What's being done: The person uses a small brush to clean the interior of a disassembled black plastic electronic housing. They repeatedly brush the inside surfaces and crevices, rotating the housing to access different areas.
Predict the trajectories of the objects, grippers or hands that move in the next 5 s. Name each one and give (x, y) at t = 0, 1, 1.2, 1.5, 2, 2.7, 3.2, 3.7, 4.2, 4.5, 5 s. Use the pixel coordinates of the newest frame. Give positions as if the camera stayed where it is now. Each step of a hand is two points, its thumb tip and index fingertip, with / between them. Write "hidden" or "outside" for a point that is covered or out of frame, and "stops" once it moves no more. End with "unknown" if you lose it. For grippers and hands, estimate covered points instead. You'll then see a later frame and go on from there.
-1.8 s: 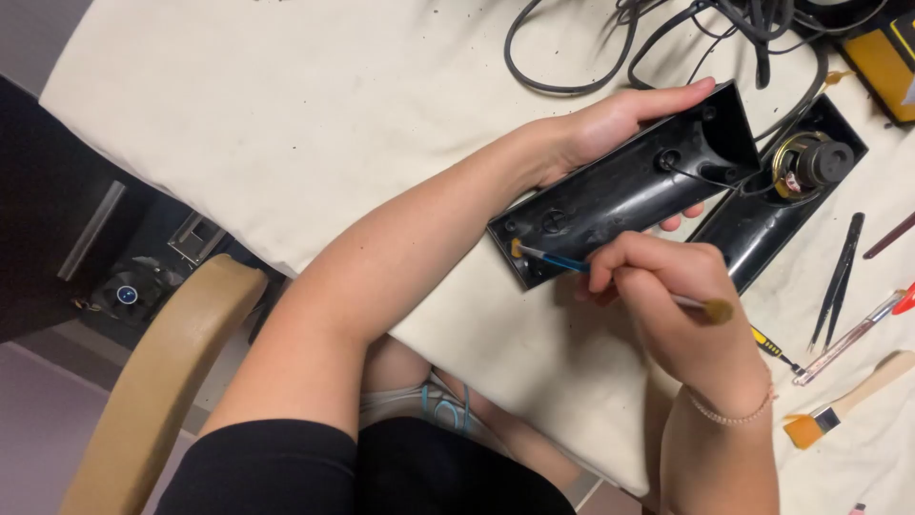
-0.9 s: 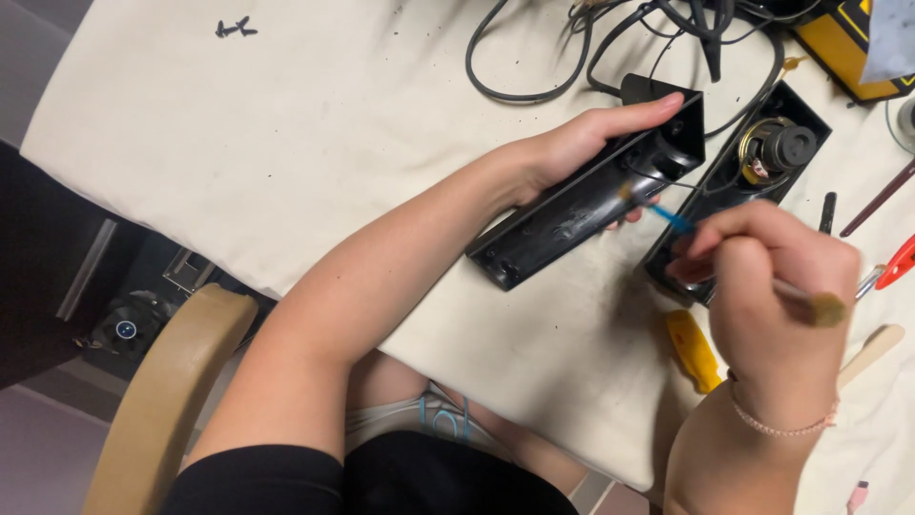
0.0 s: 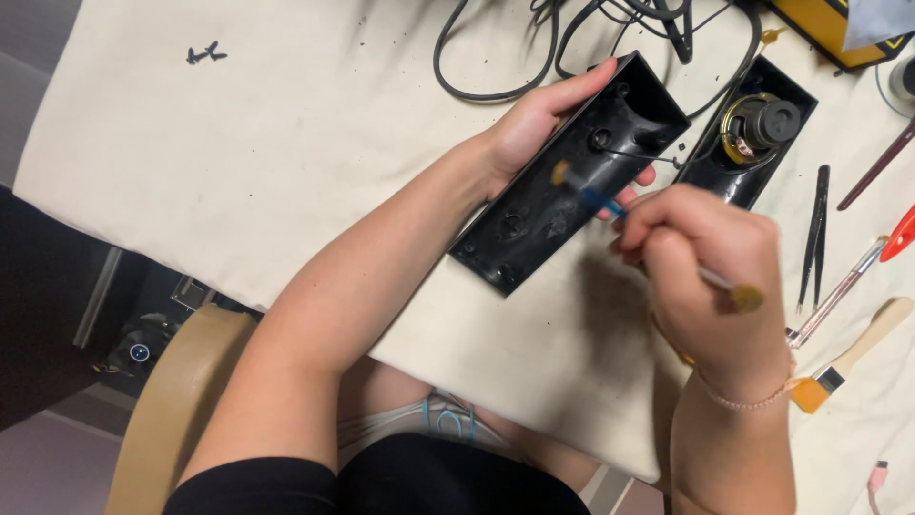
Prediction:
blue-handled double-ended brush: (652, 233) (689, 212) (695, 189) (697, 195) (771, 180) (730, 152) (747, 172) (707, 159) (767, 170) (728, 164) (716, 184)
left hand: (612, 62)/(652, 151) (625, 67)/(654, 159) (609, 52)/(654, 152) (621, 65)/(659, 158) (630, 72)/(659, 152) (625, 68)/(655, 157) (626, 71)/(669, 158) (624, 69)/(661, 154) (628, 72)/(668, 161) stops
right hand: (669, 238)/(630, 253) (674, 211)/(657, 188) (683, 184)/(667, 159) (694, 186)/(667, 170) (734, 161)/(722, 148) (697, 127)/(681, 126) (723, 140)/(705, 140) (685, 138)/(667, 134) (738, 142)/(718, 139) (701, 134)/(680, 134) (700, 165)/(678, 171)

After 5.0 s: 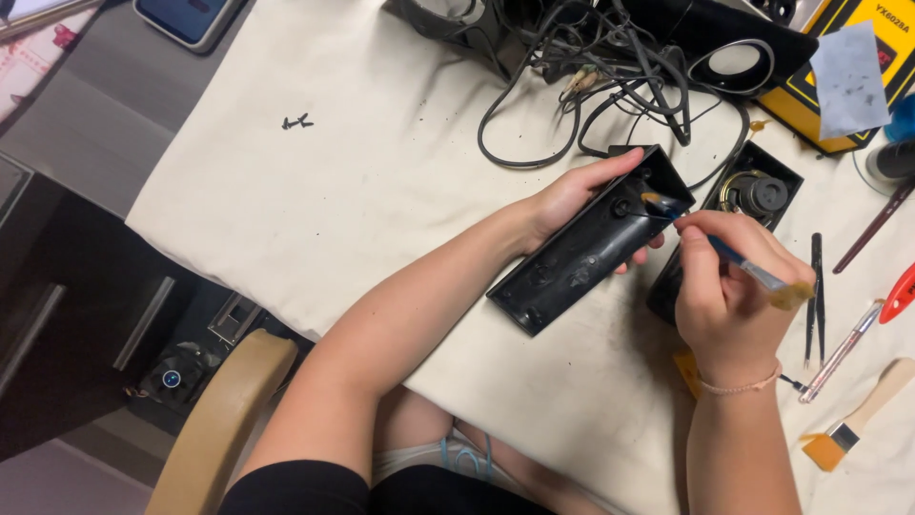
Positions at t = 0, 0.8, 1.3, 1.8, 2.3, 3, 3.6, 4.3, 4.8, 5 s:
blue-handled double-ended brush: (718, 246) (723, 236) (738, 242) (707, 251) (667, 257) (653, 265) (595, 310) (567, 320) (593, 298) (583, 306)
left hand: (642, 151)/(672, 226) (639, 151)/(670, 221) (643, 154)/(671, 224) (643, 154)/(654, 242) (640, 155)/(643, 224) (641, 154)/(644, 222) (638, 150)/(660, 225) (639, 155)/(660, 226) (642, 156)/(653, 227) (642, 155)/(652, 227)
right hand: (703, 230)/(685, 234) (703, 216)/(686, 219) (718, 219)/(685, 254) (680, 231)/(653, 259) (638, 245)/(622, 268) (629, 252)/(612, 259) (566, 310)/(551, 295) (538, 321)/(522, 313) (567, 291)/(554, 289) (556, 303)/(539, 295)

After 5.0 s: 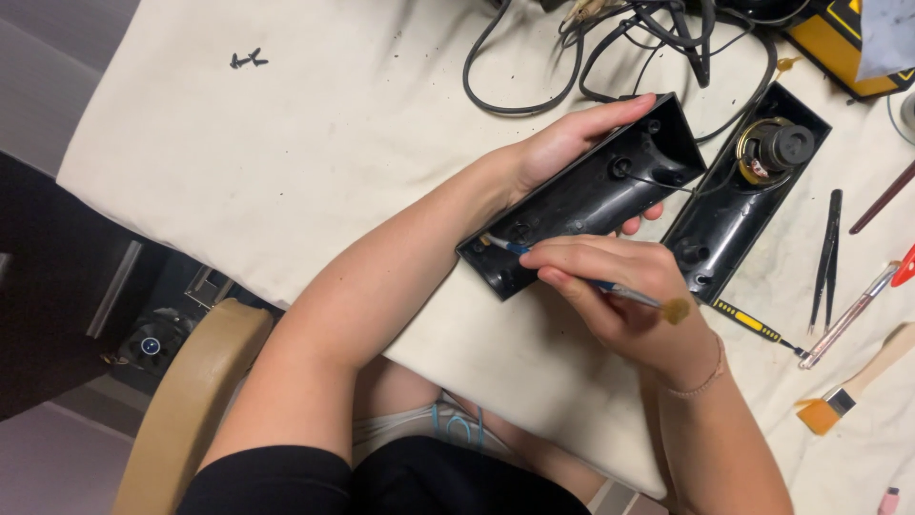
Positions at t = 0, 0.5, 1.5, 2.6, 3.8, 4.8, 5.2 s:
blue-handled double-ended brush: (579, 275) (590, 270) (719, 197) (704, 207) (733, 209) (720, 202) (715, 222)
left hand: (654, 97)/(659, 183) (652, 95)/(665, 192) (647, 83)/(667, 179) (649, 81)/(658, 181) (646, 77)/(660, 179) (660, 95)/(649, 185) (658, 99)/(660, 188)
right hand: (548, 272)/(530, 262) (561, 270)/(540, 258) (704, 168)/(677, 170) (685, 178)/(657, 190) (716, 177)/(679, 183) (653, 165)/(668, 171) (654, 182)/(650, 176)

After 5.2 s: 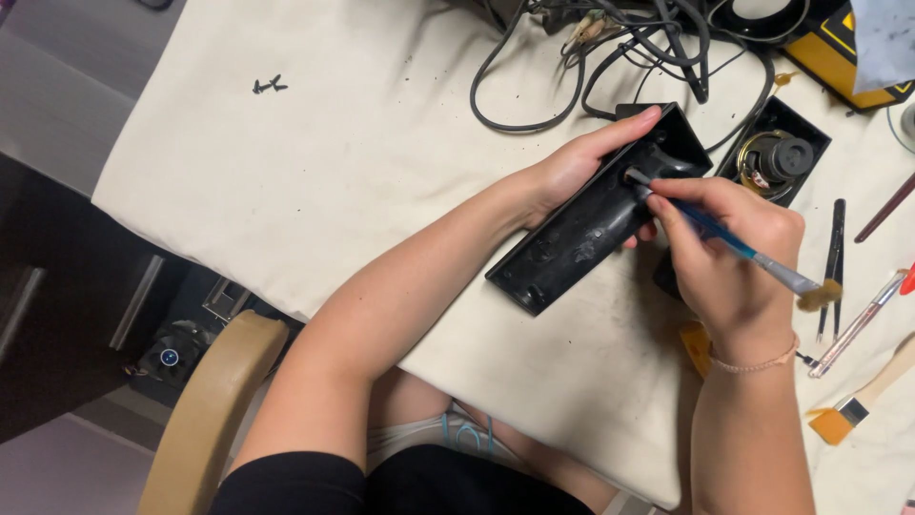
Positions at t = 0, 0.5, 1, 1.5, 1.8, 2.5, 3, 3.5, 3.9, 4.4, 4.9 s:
left hand: (659, 115)/(664, 200) (658, 115)/(662, 198) (664, 119)/(656, 201) (654, 113)/(680, 194) (655, 111)/(682, 193) (652, 109)/(675, 185) stops
right hand: (658, 194)/(654, 188) (651, 189)/(661, 192) (654, 175)/(665, 207) (731, 211)/(738, 188) (751, 257)/(780, 239) (762, 242)/(757, 227) (754, 254)/(760, 252) (768, 229)/(796, 307) (763, 247)/(762, 242) (767, 233)/(768, 245) (763, 227)/(766, 220)

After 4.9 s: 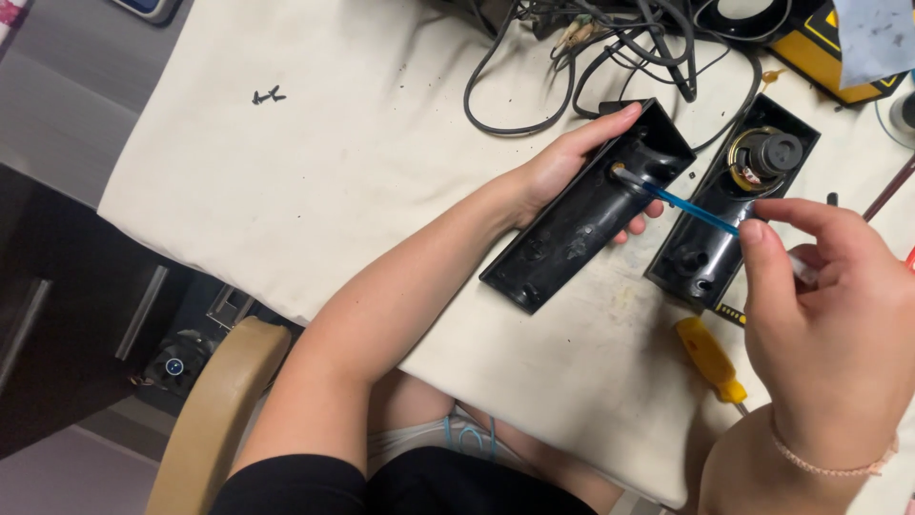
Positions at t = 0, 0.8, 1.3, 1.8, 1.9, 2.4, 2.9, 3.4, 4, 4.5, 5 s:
empty black plastic speaker housing half: (588, 206) (586, 209) (590, 209) (584, 222) (587, 222) (597, 220) (606, 216) (591, 221) stops
blue-handled double-ended brush: (709, 217) outside (855, 273) stops
clear pink-handled thin brush: (860, 318) (860, 318) (881, 313) outside (902, 374) (592, 271) (505, 286) (769, 150) (799, 145) (783, 150) (789, 137)
left hand: (639, 107)/(666, 185) (631, 110)/(667, 195) (624, 107)/(676, 174) (628, 122)/(671, 196) (632, 120)/(675, 192) (650, 119)/(678, 191) (658, 125)/(680, 188) (649, 118)/(683, 193) (653, 122)/(670, 195) (660, 118)/(661, 187) (656, 124)/(683, 173)
right hand: (757, 223)/(759, 216) outside (851, 318)/(882, 290) outside outside (607, 259)/(645, 269) (510, 271)/(538, 288) (862, 127)/(833, 137) (771, 134)/(814, 151) (741, 137)/(785, 156) (726, 129)/(719, 141)

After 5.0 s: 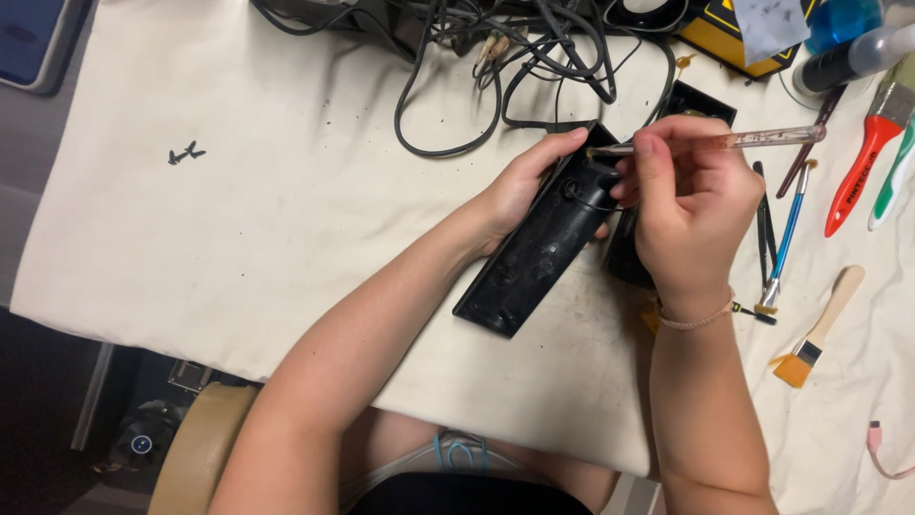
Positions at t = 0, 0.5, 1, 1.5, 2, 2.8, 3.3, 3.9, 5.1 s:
clear pink-handled thin brush: (705, 143) (697, 167) (693, 169) (687, 180) (696, 149) (709, 152) (718, 166) (593, 238) (587, 238)
left hand: (585, 131)/(620, 173) (589, 132)/(612, 183) (585, 132)/(613, 184) (585, 133)/(609, 186) (582, 137)/(608, 189) (579, 135)/(621, 189) (581, 138)/(619, 187) (566, 128)/(598, 170) (566, 129)/(595, 168)
right hand: (650, 131)/(646, 143) (634, 146)/(637, 170) (628, 151)/(634, 154) (623, 163)/(628, 157) (627, 141)/(617, 149) (646, 154)/(628, 160) (652, 155)/(637, 156) (569, 193)/(579, 203) (573, 191)/(577, 209)

